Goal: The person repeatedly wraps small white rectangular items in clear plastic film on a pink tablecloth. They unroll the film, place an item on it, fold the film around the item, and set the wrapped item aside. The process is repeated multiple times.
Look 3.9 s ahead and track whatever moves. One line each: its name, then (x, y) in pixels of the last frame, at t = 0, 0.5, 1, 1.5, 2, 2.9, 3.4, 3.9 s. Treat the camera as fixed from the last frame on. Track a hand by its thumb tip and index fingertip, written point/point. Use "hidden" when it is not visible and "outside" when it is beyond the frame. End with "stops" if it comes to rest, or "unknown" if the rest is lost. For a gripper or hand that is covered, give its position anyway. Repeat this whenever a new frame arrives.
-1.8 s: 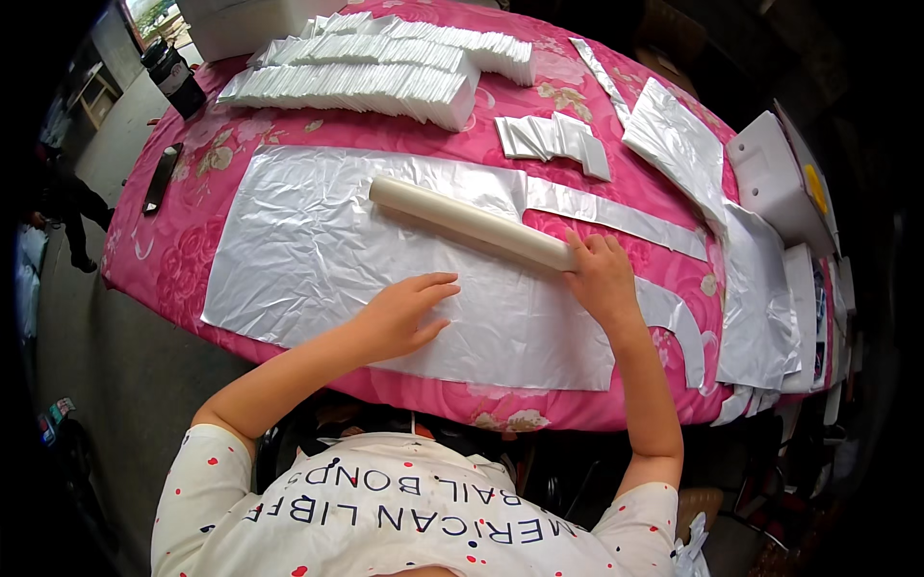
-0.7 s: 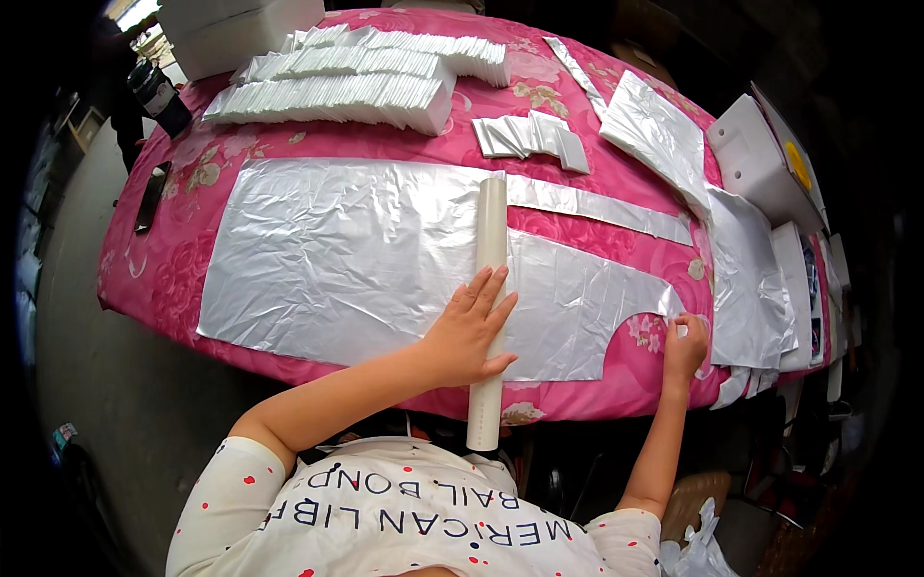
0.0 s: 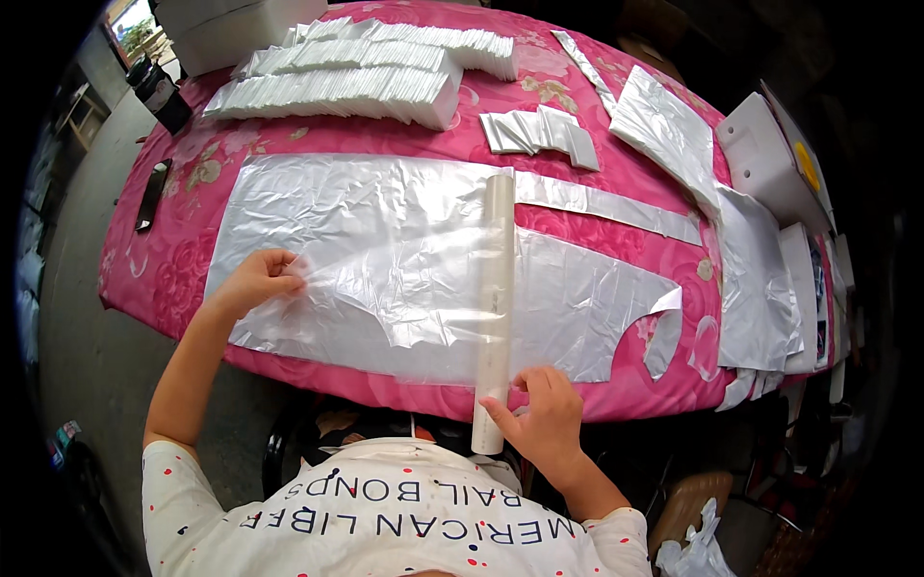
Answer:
white plastic pipe: (495, 312) (499, 316) (493, 316) (500, 315) (500, 315) (425, 304) (282, 277) (257, 255)
thin white plastic apron: (404, 270) (380, 264) (382, 263) (383, 259) (383, 256) (384, 269) (311, 253) (284, 225)
left hand: (296, 285)/(302, 268) (463, 322)/(477, 280) unknown
right hand: (484, 403)/(519, 380) (472, 419)/(502, 419) (502, 225)/(504, 261) (699, 190)/(692, 172) (299, 280)/(299, 249) (374, 358)/(357, 306) (267, 294)/(251, 262) (224, 230)/(250, 203)

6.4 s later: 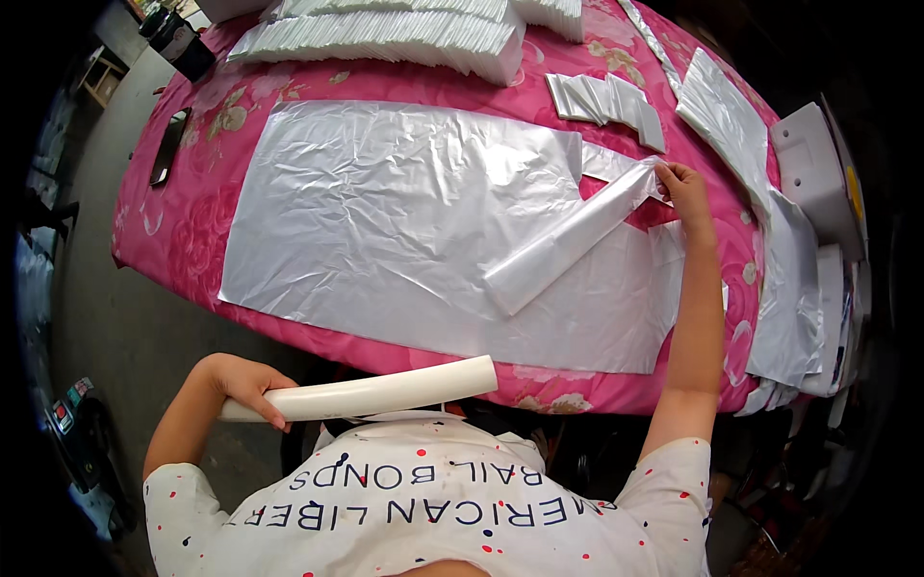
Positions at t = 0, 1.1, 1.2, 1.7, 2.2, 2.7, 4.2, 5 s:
white plastic pipe: (361, 395) (508, 237) (508, 237) (655, 238) (528, 295) (554, 169) stops
thin white plastic apron: (575, 237) (528, 264) (524, 264) (525, 250) (510, 267) (510, 267) (515, 244) (503, 309)
left hand: (279, 434)/(298, 424) (478, 402)/(504, 332) (479, 405)/(504, 334) (481, 412)/(518, 345) (477, 393)/(515, 365) (464, 395)/(498, 375) (492, 324)/(503, 273) (467, 355)/(494, 315)
right hand: (655, 165)/(651, 173) (586, 149)/(588, 134) (583, 154)/(588, 131) (660, 266)/(671, 234) (560, 316)/(548, 282) (567, 246)/(539, 216) (529, 282)/(537, 238) (527, 327)/(516, 311)

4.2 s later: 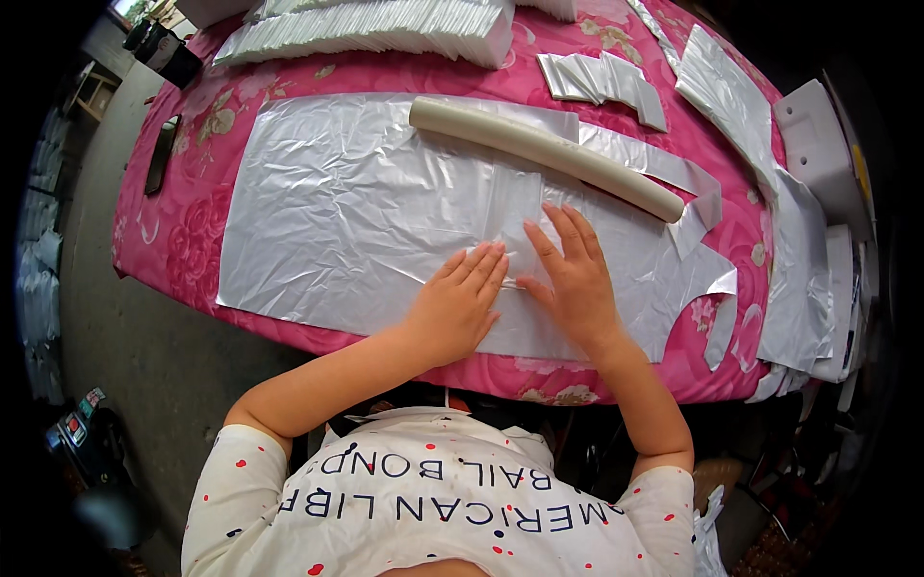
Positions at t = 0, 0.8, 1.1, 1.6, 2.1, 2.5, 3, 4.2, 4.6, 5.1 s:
white plastic pipe: (552, 150) (552, 150) (552, 150) (552, 150) (552, 150) (552, 150) (552, 150) (527, 248) (542, 259) (552, 267)
thin white plastic apron: (513, 231) (502, 299) (501, 256) (509, 252) (508, 255) (442, 283) (474, 271) hidden hidden hidden
left hand: (494, 314)/(502, 261) (468, 347)/(494, 305) (480, 277)/(466, 222) (519, 300)/(521, 230) (526, 313)/(500, 218) (384, 369)/(399, 371) (386, 366)/(387, 336) (536, 326)/(549, 264) (545, 338)/(549, 248) (548, 340)/(560, 253)
right hand: (530, 269)/(536, 224) (529, 316)/(517, 301) (527, 270)/(528, 278) (528, 261)/(532, 276) (532, 295)/(549, 268) (396, 308)/(405, 249) (496, 268)/(501, 256) (650, 257)/(673, 237) (740, 238)/(766, 231) (673, 302)/(700, 275)

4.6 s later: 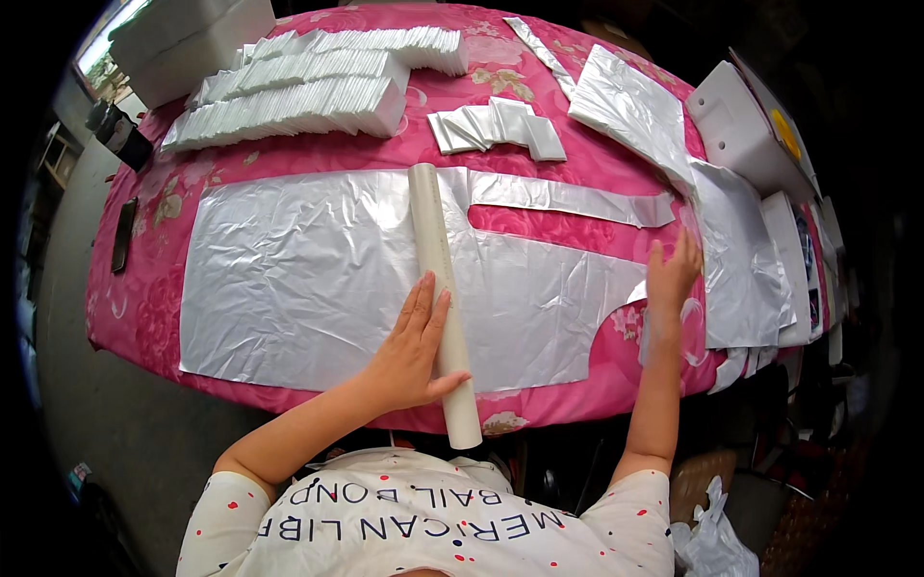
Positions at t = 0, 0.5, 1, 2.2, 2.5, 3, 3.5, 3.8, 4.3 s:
white plastic pipe: (440, 303) (452, 309) (454, 311) (469, 324) (459, 324) (461, 322) stops
thin white plastic apron: (378, 281) (378, 281) (393, 280) (389, 279) (384, 283) (360, 287) (347, 284) stops
left hand: (463, 374)/(448, 293) (468, 375)/(461, 295) (470, 374)/(462, 297) (499, 371)/(489, 310) (384, 333)/(386, 334) (317, 294)/(327, 262) (442, 335)/(445, 282) stops
right hand: (656, 241)/(683, 226) (599, 318)/(623, 287) (694, 338)/(702, 326) (552, 341)/(564, 339) (437, 418)/(444, 394) (447, 431)/(474, 433) (455, 416)/(480, 425) (463, 235)/(479, 272) (650, 188)/(644, 175)

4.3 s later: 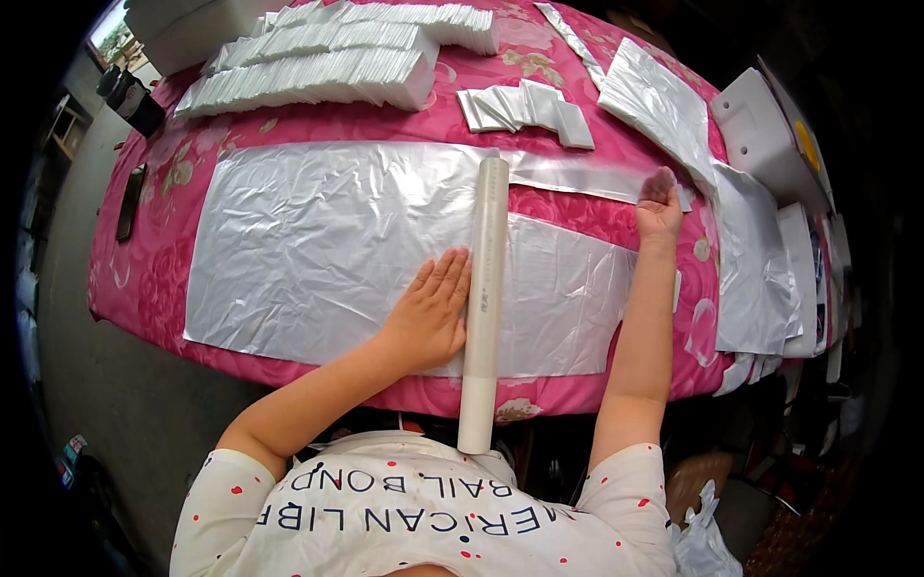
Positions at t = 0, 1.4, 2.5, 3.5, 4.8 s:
white plastic pipe: (487, 304) (486, 299) (227, 257) (359, 261) (328, 421)
thin white plastic apron: (361, 255) (363, 258) (237, 233) (374, 226) (518, 258)
left hand: (458, 319)/(465, 264) (445, 176)/(467, 191) (241, 370)/(196, 333) (336, 374)/(334, 340) (271, 476)/(292, 458)
right hand: (674, 185)/(670, 171) (496, 341)/(494, 292) (199, 267)/(197, 216) (331, 219)/(357, 195) (594, 178)/(595, 186)

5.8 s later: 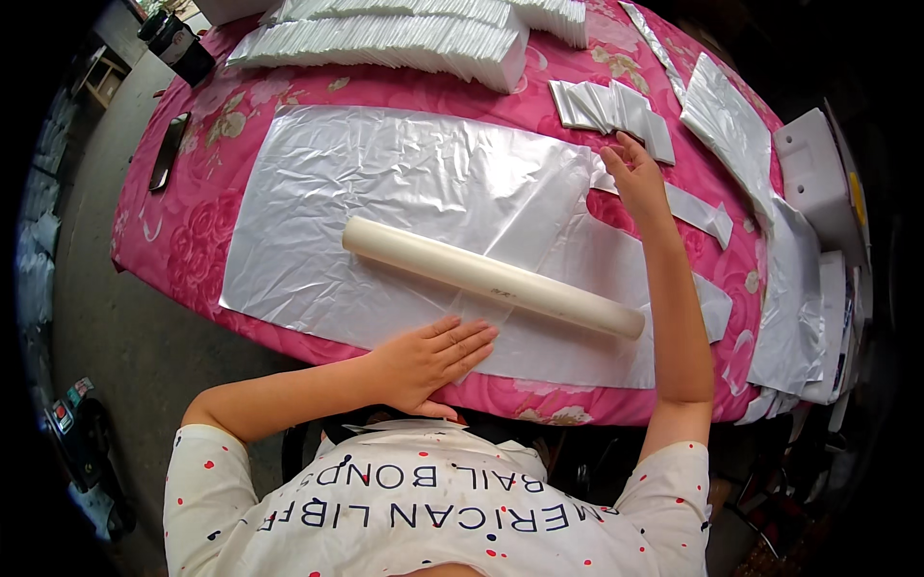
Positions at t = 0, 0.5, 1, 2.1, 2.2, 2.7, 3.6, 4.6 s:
white plastic pipe: (495, 278) (607, 239) (504, 319) (535, 168) stops
thin white plastic apron: (520, 260) (509, 261) (513, 270) (502, 304) (502, 304) (515, 250) (518, 250) (513, 291)
left hand: (461, 419)/(487, 344) (480, 421)/(499, 351) (469, 402)/(510, 361) (467, 366)/(500, 323) (469, 363)/(501, 319) (494, 319)/(499, 257) (482, 306)/(492, 293) (482, 316)/(483, 270)
right hand: (596, 149)/(602, 139) (618, 273)/(629, 236) (544, 338)/(521, 306) (523, 338)/(510, 317) (524, 336)/(511, 316) (529, 278)/(529, 291) (544, 281)/(530, 252) (532, 298)/(529, 298)

